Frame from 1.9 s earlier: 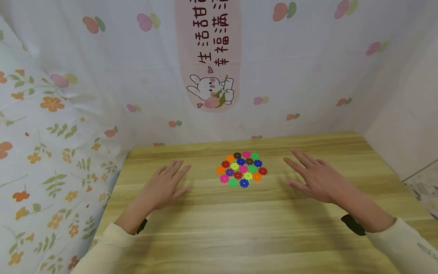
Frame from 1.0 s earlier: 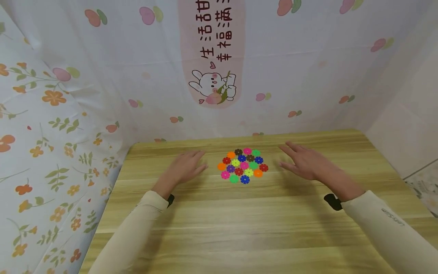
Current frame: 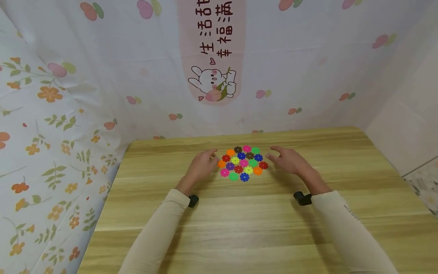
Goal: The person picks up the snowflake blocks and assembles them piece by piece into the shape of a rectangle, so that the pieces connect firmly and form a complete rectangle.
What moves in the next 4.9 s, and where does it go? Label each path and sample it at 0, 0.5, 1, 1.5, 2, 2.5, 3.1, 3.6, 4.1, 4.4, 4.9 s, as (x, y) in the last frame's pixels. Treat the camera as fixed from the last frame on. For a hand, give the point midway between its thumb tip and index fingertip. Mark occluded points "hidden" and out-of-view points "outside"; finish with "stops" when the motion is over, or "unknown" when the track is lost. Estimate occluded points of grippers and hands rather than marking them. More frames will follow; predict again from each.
orange snowflake block: (222, 164) (222, 164) (222, 164) (222, 164) (221, 164) (220, 162) (219, 161) (219, 159) (223, 157) (226, 158) (233, 161)
red snowflake block: (264, 165) (264, 165) (264, 165) (264, 165) (262, 165) (265, 165) (265, 163) (266, 162) (263, 158) (259, 158) (251, 160)
left hand: (220, 154) (219, 153) (221, 157) (222, 162) (224, 163) (223, 166) (223, 164) (221, 163) (225, 160) (230, 161) (236, 164)
right hand: (272, 152) (270, 156) (269, 160) (266, 163) (266, 165) (268, 166) (267, 167) (270, 163) (265, 161) (261, 160) (254, 162)

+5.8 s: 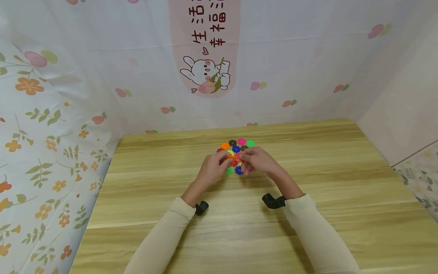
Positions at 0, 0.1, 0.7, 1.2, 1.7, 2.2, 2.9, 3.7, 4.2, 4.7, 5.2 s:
orange snowflake block: (232, 158) (232, 158) (234, 158) (233, 158) (228, 159) (221, 162) (215, 160) (215, 160) (213, 160) (213, 158) (216, 158)
red snowflake block: (237, 158) (237, 157) (238, 159) (238, 159) (233, 160) (227, 162) (222, 161) stops
orange snowflake block: (252, 164) (252, 164) (252, 164) (252, 164) (252, 164) (252, 164) (252, 164) (256, 164) (253, 166) (250, 159) (242, 155)
left hand: (235, 161) (235, 161) (235, 162) (234, 162) (230, 163) (223, 163) (218, 163) stops
right hand: (241, 159) (241, 159) (240, 157) (241, 159) (243, 157) (253, 160) (255, 165) (258, 167) (257, 168) (254, 161) (246, 158)

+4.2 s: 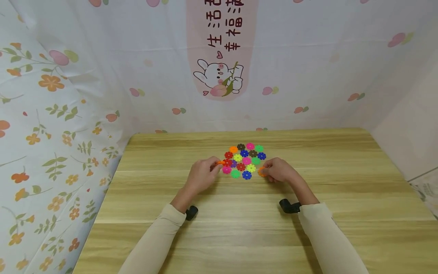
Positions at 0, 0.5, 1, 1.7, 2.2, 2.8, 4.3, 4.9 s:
orange snowflake block: (221, 163) (222, 161) (225, 161) (228, 162) (228, 163) (227, 163) (220, 169) (216, 176)
red snowflake block: (227, 163) (228, 162) (231, 163) (234, 163) (234, 163) (233, 164) (224, 166) (221, 172)
orange snowflake block: (261, 171) (259, 164) (251, 160) (243, 163) (241, 162) (240, 162) (229, 163) (226, 167)
right hand: (265, 173) (262, 166) (255, 163) (248, 166) (246, 167) (244, 166) (245, 162) (253, 166)

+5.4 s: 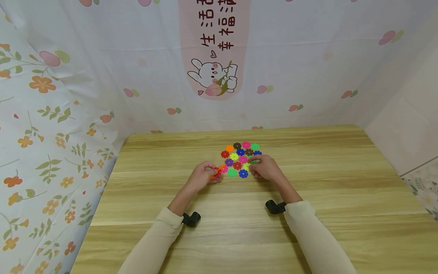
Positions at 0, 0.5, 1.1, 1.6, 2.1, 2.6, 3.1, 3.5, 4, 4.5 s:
yellow snowflake block: (246, 167) (246, 167) (249, 165) (247, 162) (242, 158) (233, 159) (229, 162) (227, 162) stops
right hand: (251, 164) (250, 166) (254, 169) (251, 164) (246, 160) (237, 163) (233, 164) (231, 165) stops

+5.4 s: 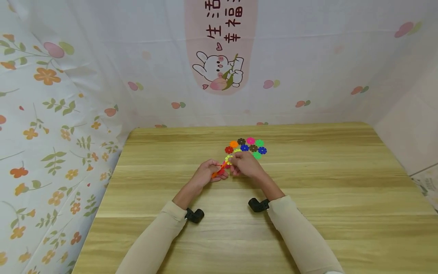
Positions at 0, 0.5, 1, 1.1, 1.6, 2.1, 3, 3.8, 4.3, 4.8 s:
blue snowflake block: (247, 171) (247, 171) (247, 171) (247, 171) (247, 171) (247, 171) (247, 167) (234, 157) stops
right hand: (232, 163) (230, 164) (233, 160) (236, 160) (247, 162) (249, 169) (250, 172) (241, 159) (237, 159) (235, 160)

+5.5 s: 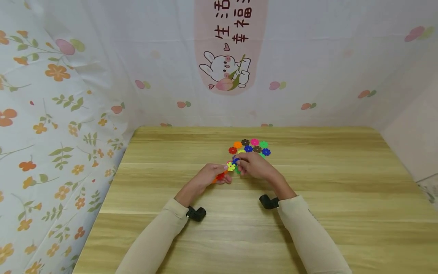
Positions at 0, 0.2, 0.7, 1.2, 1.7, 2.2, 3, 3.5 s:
green snowflake block: (237, 170) (237, 170) (237, 170) (237, 170) (237, 170) (237, 170) (243, 165) (244, 161)
right hand: (238, 164) (238, 163) (237, 166) (242, 163) (243, 167) (241, 170) (246, 170) (247, 164)

